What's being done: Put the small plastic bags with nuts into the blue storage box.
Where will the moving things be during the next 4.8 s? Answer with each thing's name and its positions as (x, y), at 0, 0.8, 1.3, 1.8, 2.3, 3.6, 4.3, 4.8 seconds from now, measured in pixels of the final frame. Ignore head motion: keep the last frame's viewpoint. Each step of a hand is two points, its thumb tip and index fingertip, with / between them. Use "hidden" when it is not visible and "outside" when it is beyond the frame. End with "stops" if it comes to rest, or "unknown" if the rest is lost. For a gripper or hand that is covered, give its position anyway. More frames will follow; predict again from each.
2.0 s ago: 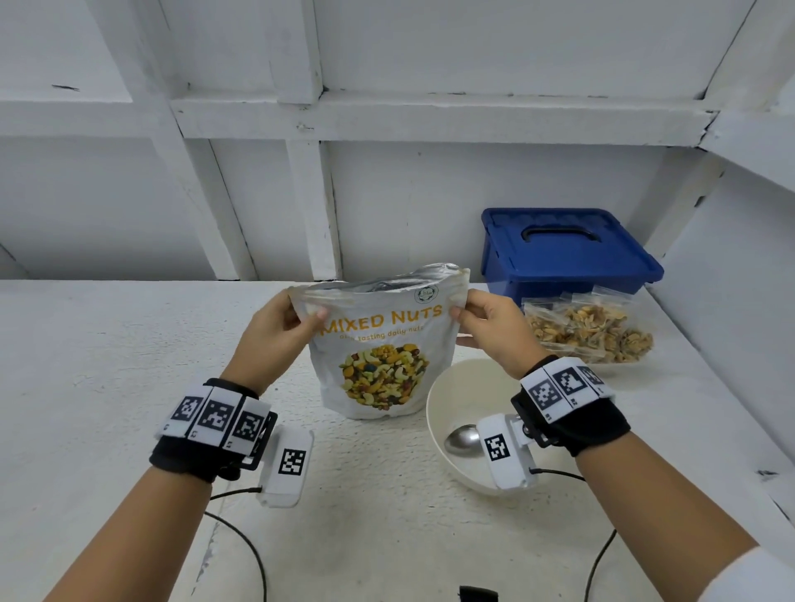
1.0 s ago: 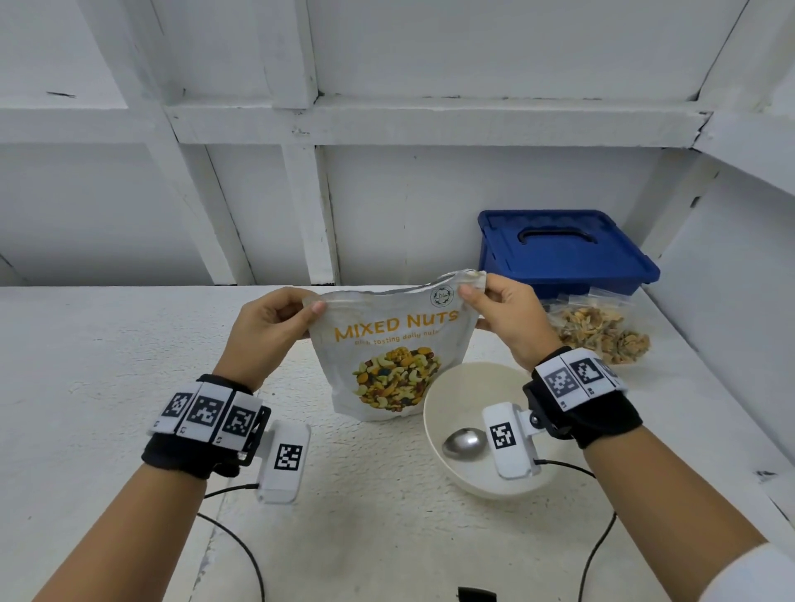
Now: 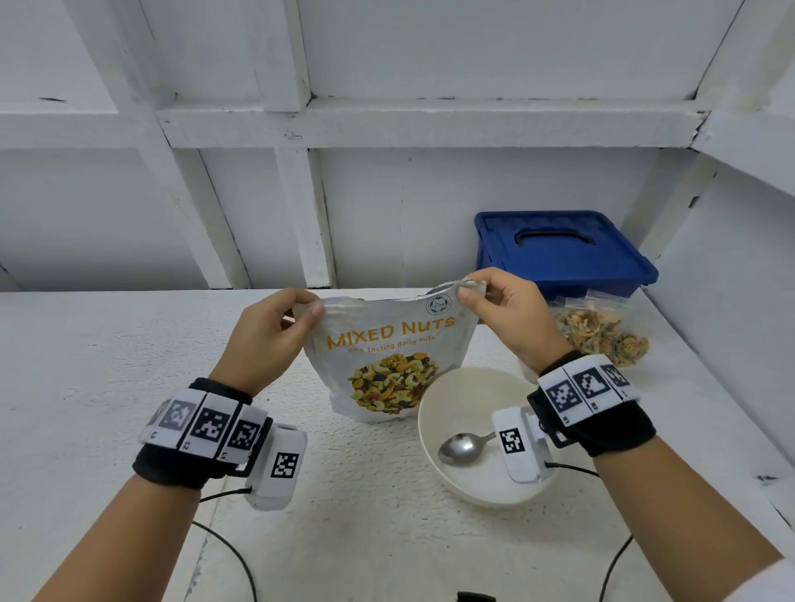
silver mixed nuts pouch: (391, 354) (392, 356) (394, 359) (394, 365) (396, 368) (385, 348) (344, 248) (325, 238)
white bowl with metal spoon: (484, 431) (484, 431) (484, 431) (484, 431) (484, 431) (488, 435) (379, 352) (335, 317)
left hand: (319, 304)/(325, 308) (337, 306)/(339, 309) (353, 310)/(347, 316) (373, 304)/(365, 315) (392, 304)/(386, 317) (332, 311)/(334, 304) (294, 215)/(300, 206) (282, 212)/(290, 200)
right hand: (459, 288)/(455, 287) (450, 294)/(444, 294) (440, 292)/(437, 289) (427, 297)/(420, 300) (414, 307)/(412, 311) (536, 426)/(548, 425) (429, 344)/(423, 350) (380, 315)/(378, 320)

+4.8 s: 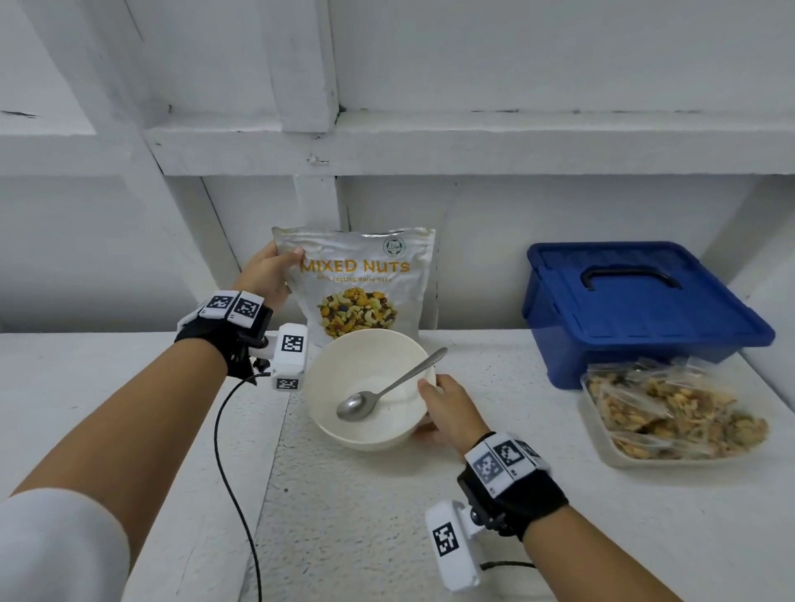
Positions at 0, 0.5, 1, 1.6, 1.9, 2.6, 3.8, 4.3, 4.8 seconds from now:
silver mixed nuts pouch: (356, 287) (366, 303) stops
blue storage box: (631, 348) (631, 348) (631, 348) (633, 341) (646, 338) (620, 537) outside outside outside
blue lid with black handle: (642, 293) (642, 293) (642, 293) (643, 291) (653, 289) (639, 427) outside outside (646, 497)
left hand: (302, 252)/(312, 237) (305, 238)/(295, 214) (556, 288)/(547, 274) (572, 305)/(551, 274) (574, 316)/(565, 271) (409, 441)/(434, 369) outside/(386, 600) outside/(422, 547) (485, 458)/(423, 417)
right hand: (423, 381)/(418, 383) (528, 359)/(520, 354) (752, 295)/(742, 292) (739, 300)/(725, 307) (758, 295)/(743, 285) outside outside outside outside/(732, 413)

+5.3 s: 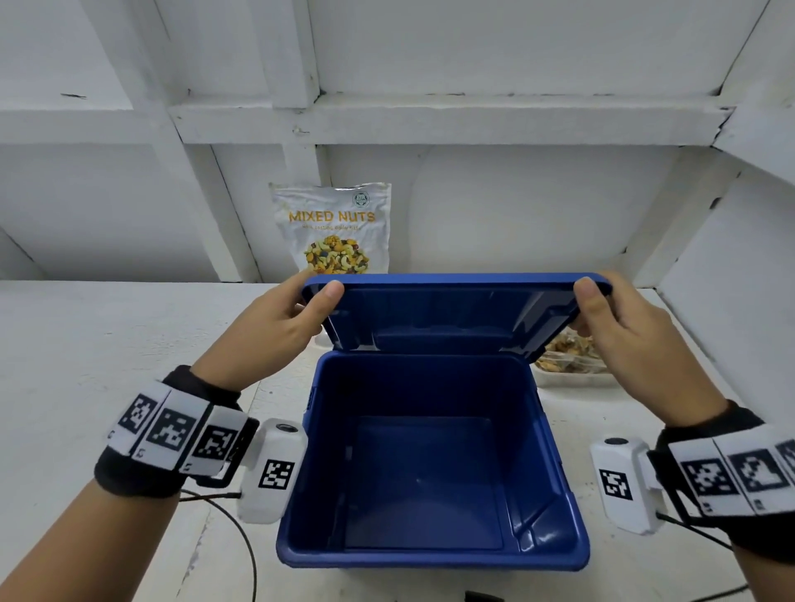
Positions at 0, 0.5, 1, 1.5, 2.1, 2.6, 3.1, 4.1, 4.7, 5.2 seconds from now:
blue lid with black handle: (450, 310) (434, 327) (421, 345) (423, 353) stops
small clear bag of nuts: hidden hidden hidden hidden (599, 329) (602, 317) (464, 406) (429, 386) (428, 385) (432, 395)
left hand: (345, 281)/(350, 289) (345, 299)/(341, 319) (329, 339)/(338, 342) (330, 343)/(339, 332) (315, 400)/(328, 371) (301, 384)/(314, 364) (402, 387)/(417, 373) (408, 349)/(410, 353) (420, 340)/(421, 346) (433, 344)/(433, 346)
right hand: (584, 280)/(567, 301) (545, 304)/(537, 317) (512, 347)/(508, 334) (517, 355)/(512, 334) (618, 325)/(625, 301) (632, 291)/(624, 293) (497, 354)/(489, 365) (466, 349)/(460, 352) (456, 346)/(451, 353) (449, 350)/(445, 359)

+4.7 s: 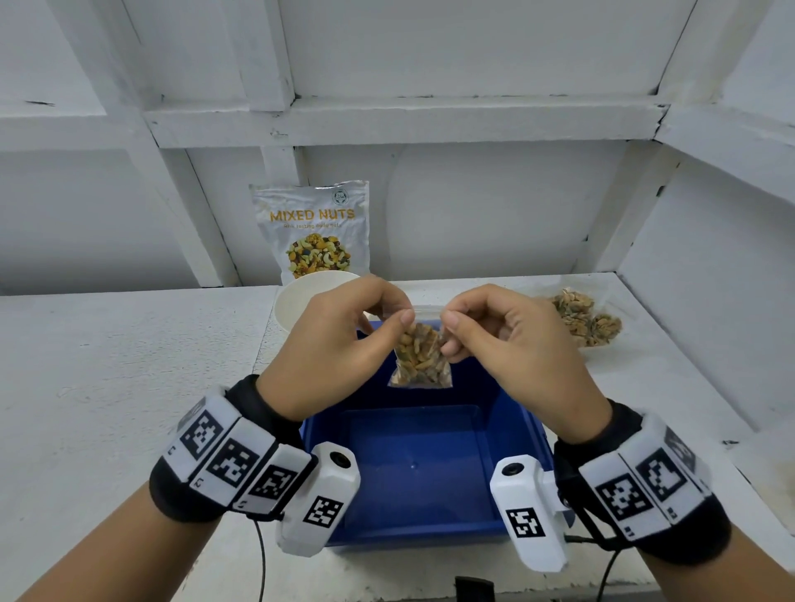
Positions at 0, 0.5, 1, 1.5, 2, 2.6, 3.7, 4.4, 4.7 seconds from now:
small clear bag of nuts: (421, 350) (425, 359) (431, 365) (451, 369) (465, 394) stops
small clear bag of nuts: hidden hidden hidden hidden (538, 314) (524, 317) (508, 277) (435, 343) (440, 346)
left hand: (412, 310)/(412, 317) (424, 312)/(423, 317) (434, 315)/(432, 320) (455, 338)/(454, 344) (464, 362)/(463, 366) (463, 369)/(456, 371) (452, 324)/(445, 322) (421, 310)/(421, 314) (425, 315)/(428, 312)
right hand: (443, 317)/(439, 322) (438, 320)/(435, 327) (438, 321)/(433, 328) (518, 310)/(505, 300) (550, 310)/(548, 297) (535, 305)/(531, 302) (541, 244)/(532, 238) (462, 320)/(456, 315) (462, 318)/(460, 319)

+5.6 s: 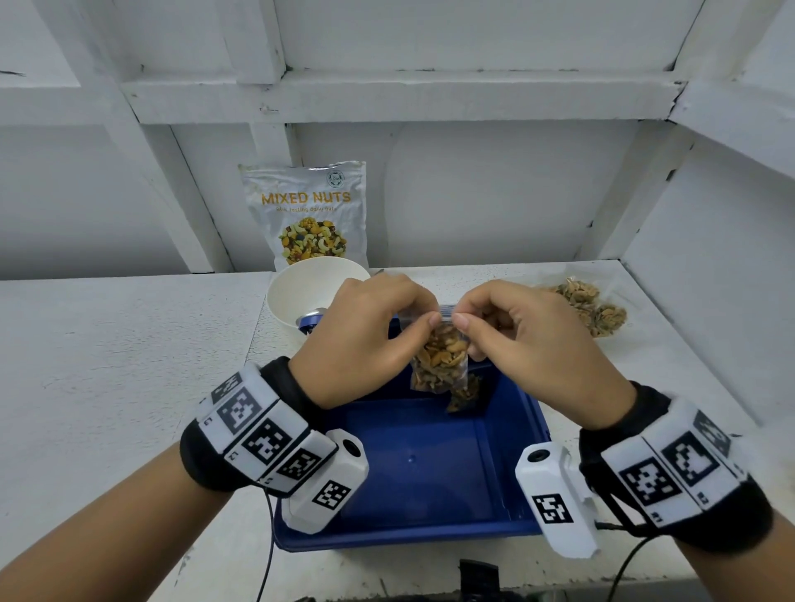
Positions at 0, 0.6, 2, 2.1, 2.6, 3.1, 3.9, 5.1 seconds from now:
small clear bag of nuts: (440, 355) (440, 354) (485, 404) (486, 402) (485, 401) (505, 402) stops
small clear bag of nuts: hidden hidden hidden hidden (593, 294) (574, 249) (479, 326) (481, 336)
left hand: (440, 308)/(435, 315) (442, 313)/(437, 318) (479, 382)/(478, 387) (478, 376)/(477, 378) (484, 376)/(484, 369) (481, 306)/(483, 312) (457, 279)/(461, 287) (473, 289)/(468, 294)
right hand: (453, 315)/(453, 321) (450, 315)/(446, 322) (583, 292)/(585, 273) (592, 287)/(603, 263) (600, 274)/(596, 275) (590, 208)/(587, 208) (498, 292)/(495, 282) (492, 296)/(491, 300)

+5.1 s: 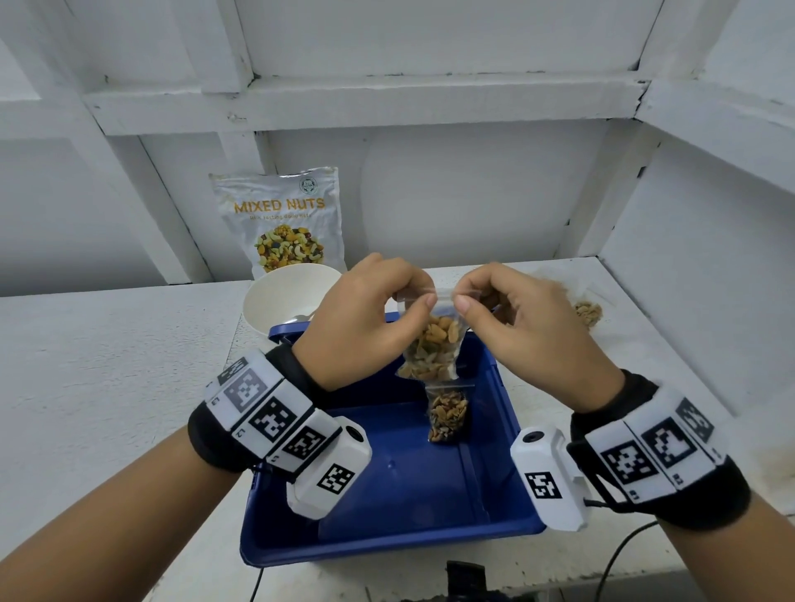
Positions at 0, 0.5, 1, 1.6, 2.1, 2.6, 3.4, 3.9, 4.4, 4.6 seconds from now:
small clear bag of nuts: (434, 341) (442, 344) (444, 379) (451, 437) (448, 435) stops
small clear bag of nuts: hidden hidden hidden (531, 297) (528, 294) (497, 297) (435, 329) (440, 329) (439, 334) (436, 336)
left hand: (433, 294)/(431, 298) (443, 303)/(439, 309) (453, 356)/(448, 362) (449, 401)/(452, 401) (454, 389)/(451, 384) (451, 286)/(452, 258) (421, 280)/(424, 288) (425, 283)/(424, 292) (430, 289)/(431, 295) (433, 292)/(432, 299)
right hand: (455, 299)/(453, 304) (452, 304)/(446, 312) (524, 281)/(515, 284) (531, 298)/(537, 290) (547, 277)/(545, 277) (527, 269)/(526, 253) (479, 293)/(471, 292) (476, 291)/(472, 287) (464, 292)/(457, 297) (462, 295)/(452, 295)

